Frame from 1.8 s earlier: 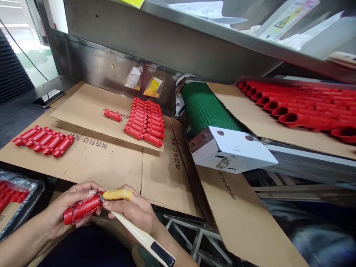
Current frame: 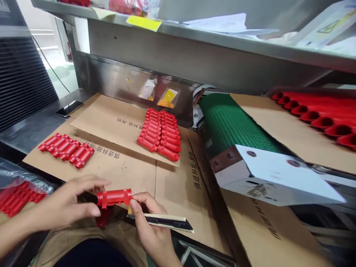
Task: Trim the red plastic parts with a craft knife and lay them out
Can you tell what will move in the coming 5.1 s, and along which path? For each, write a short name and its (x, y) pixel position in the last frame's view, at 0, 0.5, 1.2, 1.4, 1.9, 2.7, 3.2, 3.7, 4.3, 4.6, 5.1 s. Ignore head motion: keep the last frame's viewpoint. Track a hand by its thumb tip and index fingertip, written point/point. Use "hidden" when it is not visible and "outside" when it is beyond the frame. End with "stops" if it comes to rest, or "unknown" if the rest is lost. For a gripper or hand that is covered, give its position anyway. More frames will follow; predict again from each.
craft knife with cream handle: (160, 221) (117, 159) (108, 157) (111, 156) (108, 154) (94, 147) (97, 146) (97, 149) (92, 146) (104, 163) (148, 246)
red plastic tube part: (115, 197) (96, 160) (91, 156) (94, 154) (88, 157) (74, 153) (77, 151) (78, 152) (74, 151) (74, 174) (106, 226)
left hand: (97, 190)/(103, 174) (69, 141)/(70, 132) (62, 137)/(58, 139) (67, 141)/(63, 141) (67, 142)/(64, 136) (54, 137)/(51, 132) (53, 135)/(55, 129) (56, 130)/(60, 127) (51, 135)/(44, 127) (54, 167)/(62, 157) (101, 223)/(95, 223)
right hand: (132, 198)/(130, 206) (103, 153)/(105, 162) (95, 150)/(95, 154) (99, 151)/(97, 156) (96, 152)/(96, 157) (80, 146)/(82, 150) (82, 145)/(84, 149) (85, 146)/(85, 150) (80, 144)/(82, 148) (90, 162)/(91, 170) (121, 226)/(122, 235)

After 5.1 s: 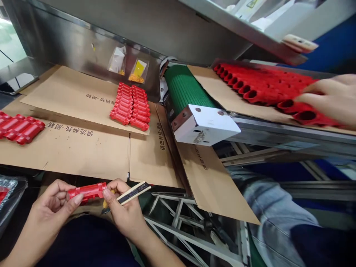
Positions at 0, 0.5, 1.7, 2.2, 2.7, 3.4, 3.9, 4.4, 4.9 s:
craft knife with cream handle: (127, 197) (117, 209) (113, 224) (104, 233) (109, 232) (101, 236) (116, 216) (109, 226) (109, 224)
red plastic tube part: (87, 193) (79, 191) (66, 189) (68, 189) (70, 196) (72, 198) (64, 187) stops
left hand: (82, 192)/(77, 196) (77, 185)/(70, 178) (65, 180)/(66, 172) (66, 181)/(67, 172) (73, 180)/(84, 174) (74, 183)/(83, 179) (60, 184)/(53, 177) (61, 188)/(54, 181) (60, 190)/(54, 183)
right hand: (102, 189)/(105, 197) (92, 199)/(90, 204) (84, 215)/(75, 212) (80, 220)/(74, 218) (76, 230)/(64, 224) (71, 231)/(60, 228) (90, 206)/(83, 197) (89, 208)/(79, 199) (91, 209)/(81, 201)

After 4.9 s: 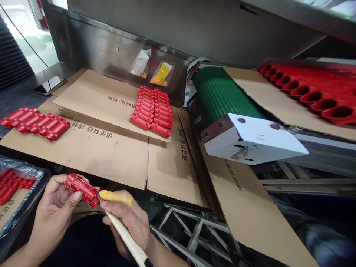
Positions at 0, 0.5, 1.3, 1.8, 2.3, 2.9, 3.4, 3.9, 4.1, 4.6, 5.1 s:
craft knife with cream handle: (127, 237) (128, 237) (132, 230) (125, 238) (125, 240) (123, 241) (140, 221) (138, 225) (133, 235) (133, 232) (135, 235)
red plastic tube part: (82, 190) (80, 190) (89, 196) (90, 197) (90, 197) (91, 201) (89, 209) (80, 190) (81, 192) (82, 193) (78, 193)
left hand: (79, 190)/(74, 182) (79, 190)/(72, 183) (88, 195)/(84, 188) (91, 199)/(87, 195) (91, 198)/(87, 195) (92, 197)/(89, 192) (87, 191)/(96, 184) (87, 193)/(86, 184) (87, 194)/(87, 185) (88, 198)/(88, 186) (83, 196)/(84, 185)
right hand: (108, 216)/(100, 206) (108, 216)/(102, 207) (107, 214)/(101, 203) (104, 211)/(97, 202) (105, 214)/(98, 205) (106, 214)/(99, 206) (111, 199)/(106, 192) (109, 209)/(104, 196) (107, 213)/(100, 202) (106, 213)/(98, 204) (106, 215)/(103, 207)

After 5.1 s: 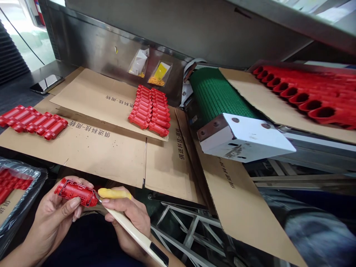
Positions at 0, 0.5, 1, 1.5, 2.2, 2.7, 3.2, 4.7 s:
craft knife with cream handle: (134, 231) (133, 238) (133, 182) (128, 238) (127, 218) (129, 221) (130, 223) (139, 213)
red plastic tube part: (77, 192) (82, 190) (88, 195) (84, 188) (92, 200) (93, 200) (92, 201) (92, 208)
left hand: (82, 195)/(82, 184) (87, 188)/(79, 174) (92, 198)/(83, 174) (83, 182)/(86, 166) (91, 194)/(87, 184) (93, 195)/(88, 185) (93, 196)/(87, 186) (93, 199)/(92, 185)
right hand: (105, 213)/(102, 205) (105, 213)/(97, 210) (124, 183)/(115, 181) (98, 226)/(91, 210) (103, 204)/(99, 191) (102, 207)/(99, 192) (103, 205)/(99, 194) (110, 199)/(103, 195)

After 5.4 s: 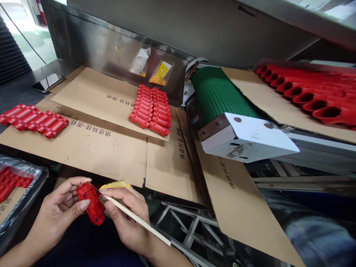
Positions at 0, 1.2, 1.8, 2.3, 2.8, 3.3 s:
craft knife with cream handle: (135, 217) (134, 228) (145, 215) (180, 224) (144, 197) (139, 209)
red plastic tube part: (91, 203) (79, 209) (65, 126) (65, 130) stops
red plastic tube part: (139, 122) (139, 122) (139, 122) (140, 122) (102, 185) (96, 182)
left hand: (92, 196)/(89, 181) (88, 185)/(97, 182) (74, 126)/(68, 125) (137, 122)/(140, 127) (95, 185)/(96, 182) (92, 185)/(84, 172)
right hand: (105, 203)/(101, 194) (104, 208)/(99, 199) (124, 207)/(119, 195) (146, 197)/(143, 200) (117, 186)/(116, 192) (110, 190)/(109, 196)

